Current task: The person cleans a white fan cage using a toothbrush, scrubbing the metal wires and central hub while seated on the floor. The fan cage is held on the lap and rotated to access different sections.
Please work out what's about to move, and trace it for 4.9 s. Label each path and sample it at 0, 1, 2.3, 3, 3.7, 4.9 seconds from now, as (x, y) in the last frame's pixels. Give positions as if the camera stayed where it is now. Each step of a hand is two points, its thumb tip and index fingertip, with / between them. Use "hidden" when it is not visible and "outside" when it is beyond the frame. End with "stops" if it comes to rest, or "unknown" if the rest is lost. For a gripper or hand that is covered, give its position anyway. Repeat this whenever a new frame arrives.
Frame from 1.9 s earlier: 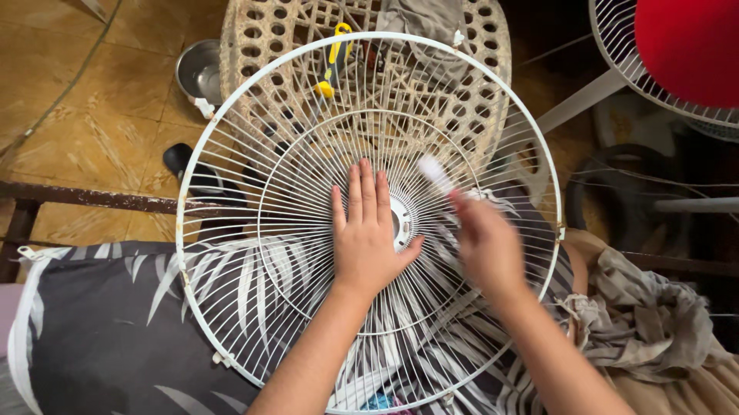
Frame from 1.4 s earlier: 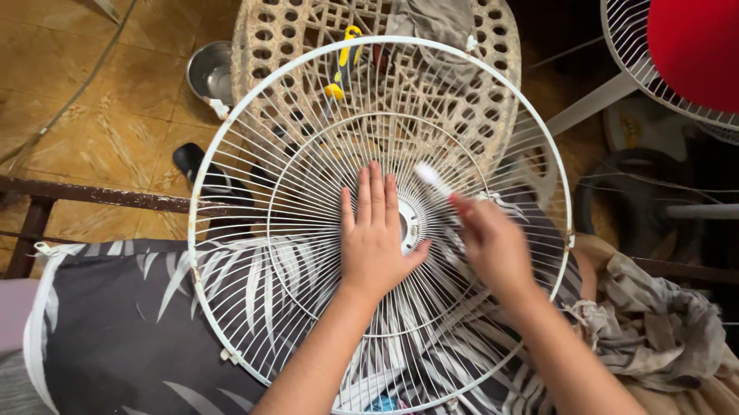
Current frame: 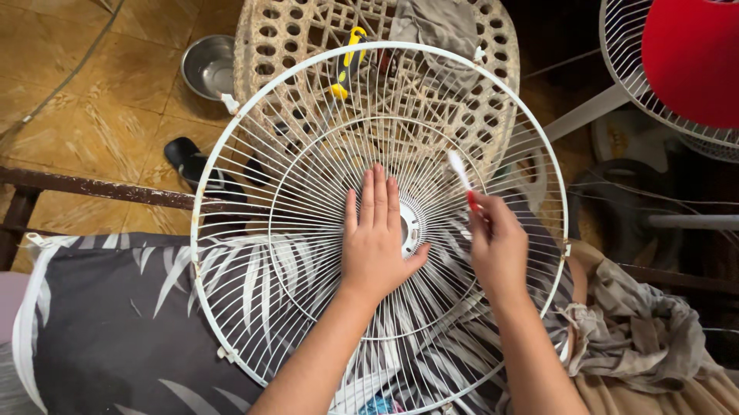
white wire fan cage: (381, 228) (383, 233) (386, 237) (388, 241) stops
red and white toothbrush: (471, 197) (436, 216) (433, 218) (433, 208) (438, 170) (425, 175)
left hand: (427, 242)/(384, 175) (419, 247)/(380, 182) (417, 249)/(361, 193) (418, 252)/(361, 194) (415, 252)/(359, 195) (417, 272)/(372, 197)
right hand: (471, 214)/(471, 197) (447, 231)/(439, 221) (444, 232)/(437, 215) (442, 224)/(437, 209) (445, 191)/(440, 176) (433, 192)/(426, 181)

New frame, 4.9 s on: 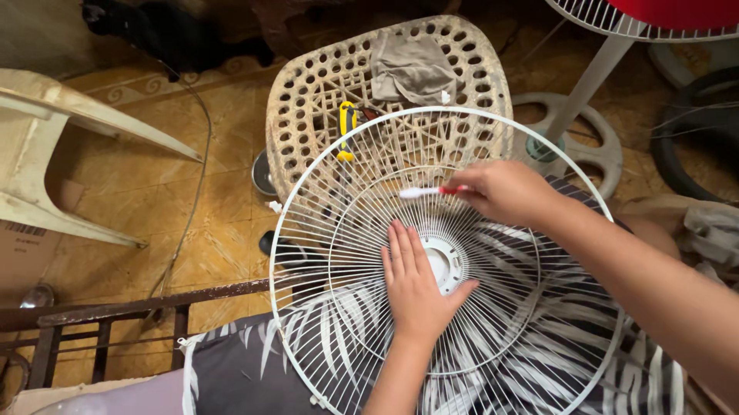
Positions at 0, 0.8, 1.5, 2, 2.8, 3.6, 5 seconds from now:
white wire fan cage: (436, 266) (429, 273) (419, 265) (420, 263) (421, 264) (425, 263) (428, 260)
red and white toothbrush: (446, 190) (466, 189) (483, 240) (478, 242) (502, 199) (472, 219) (507, 235)
left hand: (477, 283)/(404, 229) (455, 298)/(425, 218) (444, 273)/(393, 221) (461, 276)/(400, 223) (466, 279)/(403, 222) (468, 281)/(409, 223) (477, 280)/(387, 231)
right hand: (460, 202)/(449, 195) (475, 200)/(470, 191) (488, 259)/(484, 242) (496, 247)/(483, 228) (507, 235)/(495, 215) (490, 228)/(473, 212) (519, 246)/(508, 229)

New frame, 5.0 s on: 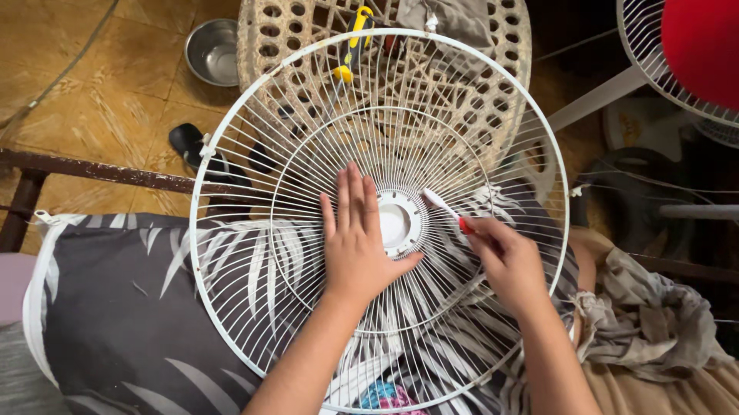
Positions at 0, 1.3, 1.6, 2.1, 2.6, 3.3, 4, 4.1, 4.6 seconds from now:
red and white toothbrush: (463, 224) (415, 172) (387, 182) (405, 157) (385, 179) (409, 163) (381, 169) (357, 189) (369, 159)
left hand: (421, 256)/(363, 176) (397, 299)/(376, 234) (396, 302)/(376, 234) (398, 301)/(377, 234) (397, 302)/(376, 233) (285, 190)/(226, 128) (232, 182)/(225, 156) (233, 181)/(226, 155) (234, 181)/(224, 143)
right hand: (471, 237)/(465, 219) (429, 175)/(417, 172) (406, 179)/(392, 175) (405, 165)/(394, 163) (408, 173)/(396, 171) (421, 172)/(413, 156) (390, 177)/(386, 172) (379, 207)/(358, 189) (374, 192)/(363, 173)

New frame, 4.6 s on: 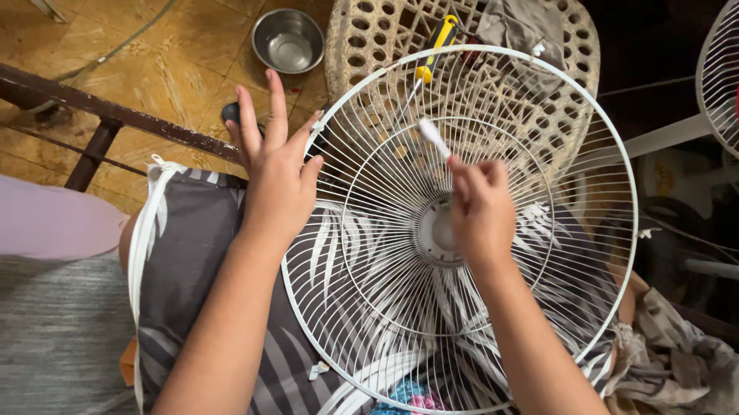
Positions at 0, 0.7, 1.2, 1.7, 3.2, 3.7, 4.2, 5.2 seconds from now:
white wire fan cage: (451, 229) (451, 230) (448, 232) (448, 231) (460, 225) (460, 224) (458, 221) (421, 218)
red and white toothbrush: (453, 161) (481, 165) (428, 190) (406, 202) (438, 286) (523, 304) (510, 307) (574, 289)
left hand: (321, 159)/(321, 121) (321, 161)/(322, 119) (321, 160)/(319, 117) (319, 162)/(320, 118) (329, 156)/(328, 121) (329, 157)/(333, 117) (328, 155)/(333, 117) (471, 269)/(475, 189)
right hand: (450, 194)/(444, 173) (474, 183)/(472, 166) (432, 213)/(424, 191) (412, 227)/(403, 201) (452, 300)/(438, 285) (526, 308)/(512, 301) (514, 308)/(498, 303) (578, 315)/(578, 288)

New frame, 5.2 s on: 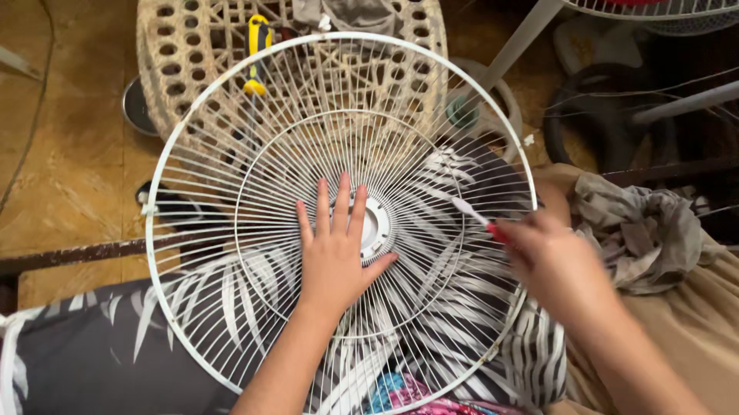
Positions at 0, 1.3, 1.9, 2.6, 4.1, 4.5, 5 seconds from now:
white wire fan cage: (346, 225) (347, 229) (352, 232) (353, 235) (368, 246) stops
red and white toothbrush: (494, 229) (445, 169) (429, 163) (346, 147) (330, 172) (274, 236) (255, 245)
left hand: (397, 256)/(359, 184) (390, 256)/(353, 193) (388, 258)/(355, 193) (386, 266)/(353, 199) (189, 296)/(136, 266) (179, 296)/(143, 265) (181, 295)/(151, 260)
right hand: (508, 252)/(497, 227) (449, 182)/(449, 166) (434, 173)/(432, 156) (363, 166)/(348, 144) (341, 188)/(330, 177) (301, 246)/(280, 239) (277, 241)/(261, 240)

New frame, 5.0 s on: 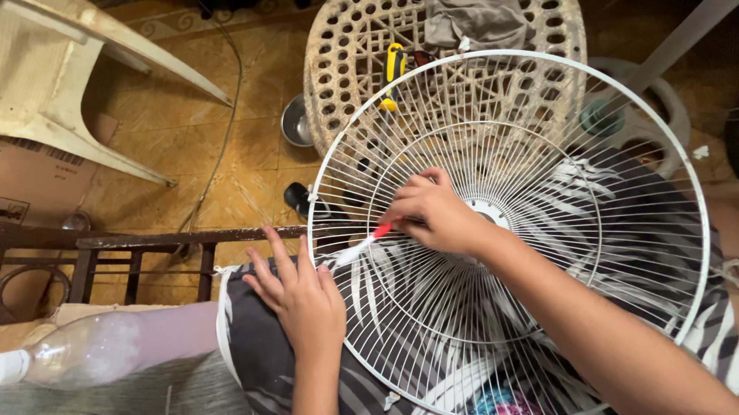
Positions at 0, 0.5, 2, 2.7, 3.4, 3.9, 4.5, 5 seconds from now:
white wire fan cage: (487, 232) (488, 233) (490, 220) (480, 221) (480, 215) (471, 208) (460, 212) (452, 217)
red and white toothbrush: (381, 231) (356, 234) (390, 294) (416, 326) (508, 345) (575, 307) outside (736, 241)
left hand: (324, 268)/(304, 238) (326, 271)/(314, 257) (324, 246)/(315, 221) (329, 251)/(308, 224) (379, 258)/(359, 214) (496, 261)/(487, 205) (537, 263)/(525, 197) (532, 256)/(519, 195)
right hand: (400, 228)/(386, 226) (377, 228)/(365, 221) (406, 291)/(395, 289) (435, 325)/(423, 326) (517, 345)/(506, 343) (585, 313)/(571, 305) outside outside

